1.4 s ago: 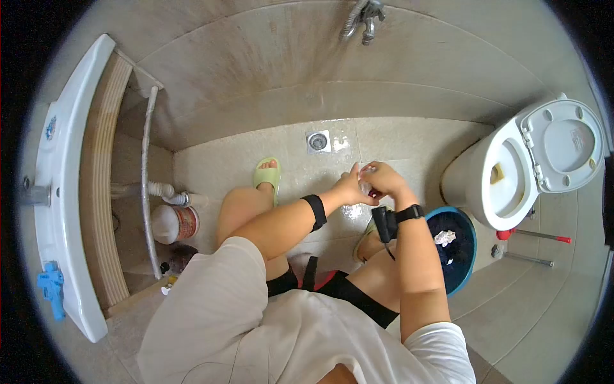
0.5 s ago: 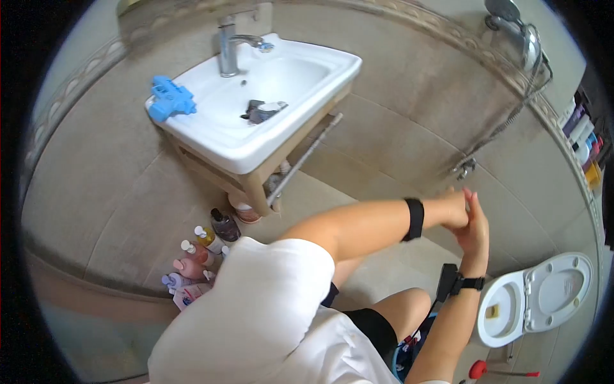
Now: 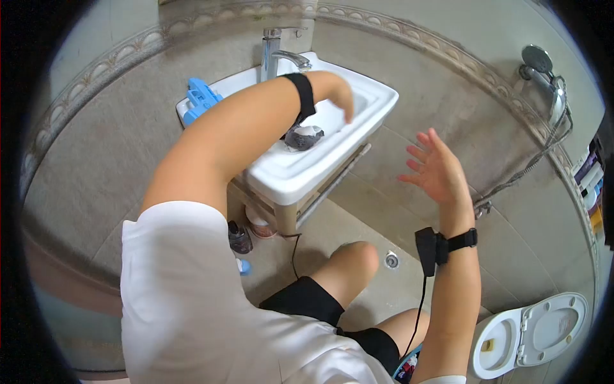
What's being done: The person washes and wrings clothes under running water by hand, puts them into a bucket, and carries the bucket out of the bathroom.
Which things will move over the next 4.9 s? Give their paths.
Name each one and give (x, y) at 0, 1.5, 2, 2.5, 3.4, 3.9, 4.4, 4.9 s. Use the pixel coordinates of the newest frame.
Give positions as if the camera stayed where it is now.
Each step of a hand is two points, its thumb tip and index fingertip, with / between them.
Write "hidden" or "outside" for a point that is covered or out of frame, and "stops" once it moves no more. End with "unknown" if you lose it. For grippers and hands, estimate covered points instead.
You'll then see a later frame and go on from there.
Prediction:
bundle of grey and white socks: (303, 137) (494, 257) (451, 260) (448, 240) (455, 242) (446, 236) (450, 245) (454, 240)
left hand: (345, 125)/(343, 104) (496, 236)/(490, 244) (449, 249)/(451, 250) (451, 235)/(453, 235) (451, 245)/(451, 243) (447, 236)/(446, 239) (449, 245)/(454, 245) (453, 246)/(454, 246)
right hand: (434, 130)/(416, 139) (499, 256)/(486, 248) (463, 268)/(461, 270) (451, 255)/(449, 255) (472, 247)/(469, 247) (466, 244)/(465, 242) (459, 251)/(454, 252) (471, 248)/(471, 250)

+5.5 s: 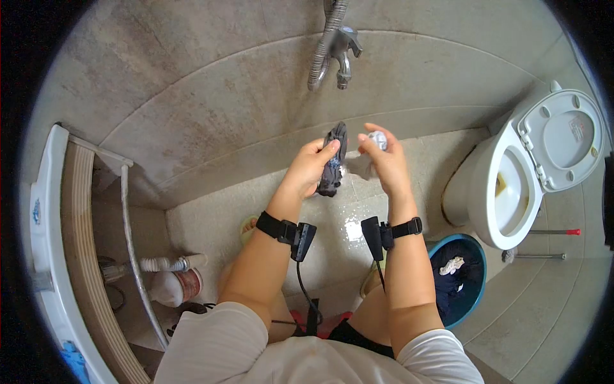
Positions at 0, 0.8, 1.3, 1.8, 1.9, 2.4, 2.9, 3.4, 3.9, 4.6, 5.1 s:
bundle of grey and white socks: (338, 158) (335, 143) (335, 122) (335, 117) (335, 119) (314, 137) (331, 128) (332, 160) (317, 163) (323, 144) (323, 129)
left hand: (336, 141)/(347, 145) (338, 120)/(339, 116) (339, 119)/(336, 110) (343, 119)/(339, 106) (344, 120)/(340, 107) (341, 122)/(322, 95) (316, 113)/(328, 113) (321, 128)/(330, 131) (314, 129)/(322, 130) (320, 123)/(330, 122) (320, 119)/(327, 116)
right hand: (366, 136)/(370, 129) (356, 72)/(369, 60) (362, 44)/(358, 34) (355, 45)/(353, 34) (357, 47)/(357, 37) (327, 107)/(337, 102) (345, 102)/(339, 97) (307, 117)/(319, 124) (295, 140)/(298, 138) (317, 101)/(334, 111) (337, 111)/(334, 105)

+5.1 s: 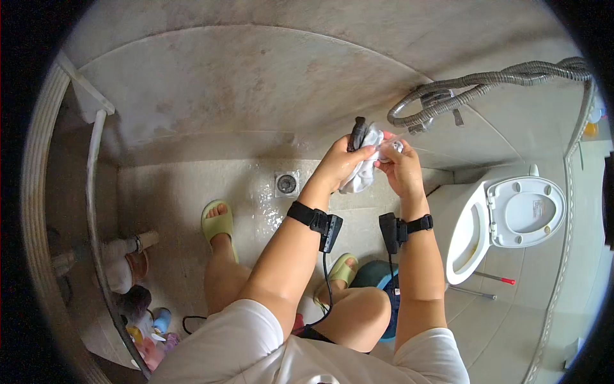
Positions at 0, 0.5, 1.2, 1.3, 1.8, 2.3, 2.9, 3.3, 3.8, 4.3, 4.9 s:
bundle of grey and white socks: (366, 154) (358, 144) (367, 145) (368, 145) (351, 155) (352, 156) (370, 155) (366, 147) (370, 151) (344, 167) (358, 166)
left hand: (373, 146)/(374, 143) (360, 136)/(360, 137) (370, 154)/(372, 145) (371, 150)/(377, 141) (355, 129)/(363, 142) (358, 132)/(366, 146) (363, 132)/(359, 147) (356, 130)/(360, 125) (351, 136)/(354, 139) (356, 145)/(358, 156) (352, 141)/(356, 141)
right hand: (386, 144)/(382, 135) (379, 141)/(379, 127) (380, 137)/(376, 134) (384, 138)/(378, 136) (359, 138)/(362, 142) (365, 135)/(366, 141) (391, 131)/(382, 134) (380, 132)/(371, 131) (387, 134)/(375, 129) (337, 147)/(341, 149) (361, 148)/(367, 142)

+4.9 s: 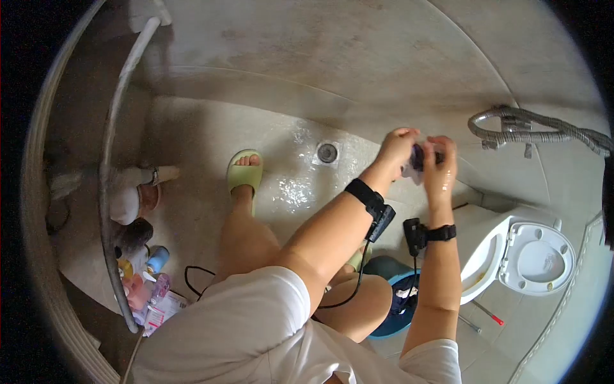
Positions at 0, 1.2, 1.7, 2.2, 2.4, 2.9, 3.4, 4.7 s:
bundle of grey and white socks: (417, 159) (424, 153) (413, 161) (431, 154) (433, 146) (430, 150) (435, 145) (408, 155)
left hand: (417, 132)/(420, 133) (406, 126)/(414, 141) (416, 143)/(411, 141) (437, 171)/(445, 140) (436, 160)/(439, 135) (431, 134)/(434, 133) (436, 139)/(441, 133) (411, 127)/(424, 139)
right hand: (427, 143)/(435, 139) (399, 144)/(402, 148) (438, 135)/(431, 144) (448, 135)/(443, 133) (455, 139)/(450, 134) (446, 149)/(444, 141) (449, 146)/(444, 138) (413, 134)/(413, 138)

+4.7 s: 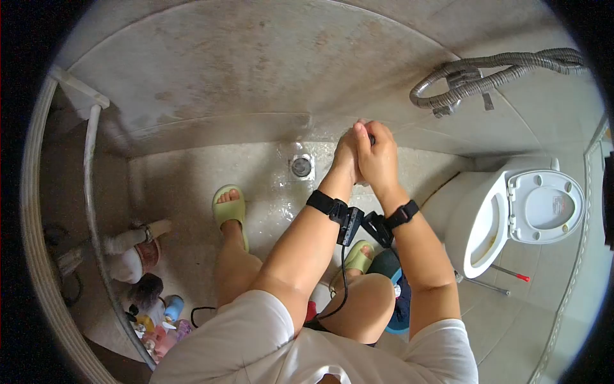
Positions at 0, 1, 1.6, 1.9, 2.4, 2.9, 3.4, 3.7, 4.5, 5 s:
bundle of grey and white socks: (365, 149) (371, 161) (376, 140) (364, 155) (366, 151) (392, 140) (394, 138) (400, 133) (365, 150) (378, 154)
left hand: (362, 120)/(377, 128) (371, 127)/(379, 134) (361, 120)/(381, 125) (365, 131)/(373, 133) (361, 144)/(351, 133) (396, 157)/(395, 140) (388, 123)/(391, 120) (395, 131)/(396, 124) (355, 127)/(366, 137) (369, 130)/(375, 136)
right hand: (360, 128)/(364, 130) (382, 113)/(378, 122) (346, 158)/(351, 154) (365, 126)/(364, 141) (387, 129)/(393, 123) (403, 117)/(402, 114) (414, 133)/(410, 118) (410, 124)/(406, 116) (341, 150)/(348, 151) (387, 131)/(390, 137)

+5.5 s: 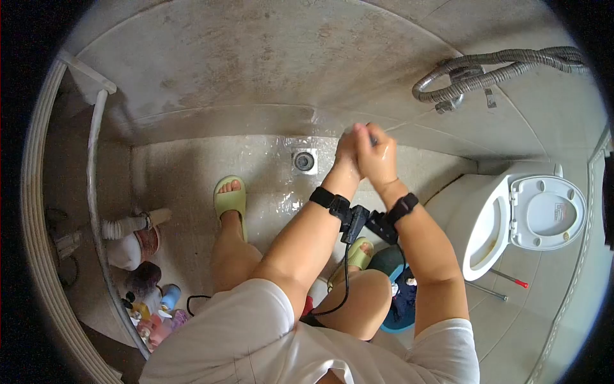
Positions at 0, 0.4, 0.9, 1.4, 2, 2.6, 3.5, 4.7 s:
bundle of grey and white socks: (363, 144) (372, 145) (376, 135) (372, 150) (374, 147) (368, 144) (358, 142) (371, 141)
left hand: (376, 136)/(376, 135) (355, 122)/(362, 127) (354, 129)/(357, 129) (366, 124)/(375, 133) (365, 121)/(375, 130) (364, 121)/(373, 125) (351, 118)/(371, 123) (368, 124)/(372, 128)
right hand: (352, 129)/(356, 135) (387, 127)/(396, 129) (397, 123)/(404, 107) (376, 150)/(379, 134) (394, 126)/(385, 126) (363, 119)/(367, 126) (347, 134)/(359, 136) (375, 115)/(374, 120)

